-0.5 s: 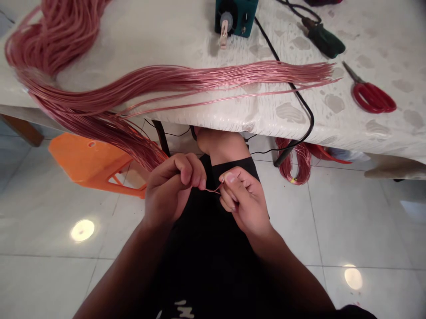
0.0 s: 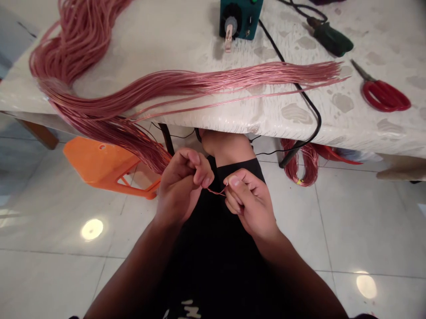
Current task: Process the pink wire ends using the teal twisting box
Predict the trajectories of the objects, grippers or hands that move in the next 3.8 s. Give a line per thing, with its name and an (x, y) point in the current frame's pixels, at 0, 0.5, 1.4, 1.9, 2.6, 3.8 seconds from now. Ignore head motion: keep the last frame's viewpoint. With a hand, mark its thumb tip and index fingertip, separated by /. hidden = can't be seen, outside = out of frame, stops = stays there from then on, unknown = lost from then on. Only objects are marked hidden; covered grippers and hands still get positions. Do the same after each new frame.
short pink wire strand: (218, 193) (218, 195) (220, 190) (226, 189) stops
left hand: (211, 180)/(197, 166) (206, 180)/(202, 168) (231, 188)/(237, 180) (227, 188)/(232, 188) (230, 184)/(232, 185) (234, 193)/(232, 192)
right hand: (232, 177)/(226, 187) (231, 179)/(225, 189) (237, 176)/(233, 190) (239, 177)/(236, 190) (239, 175)/(235, 190) (233, 185)/(231, 190)

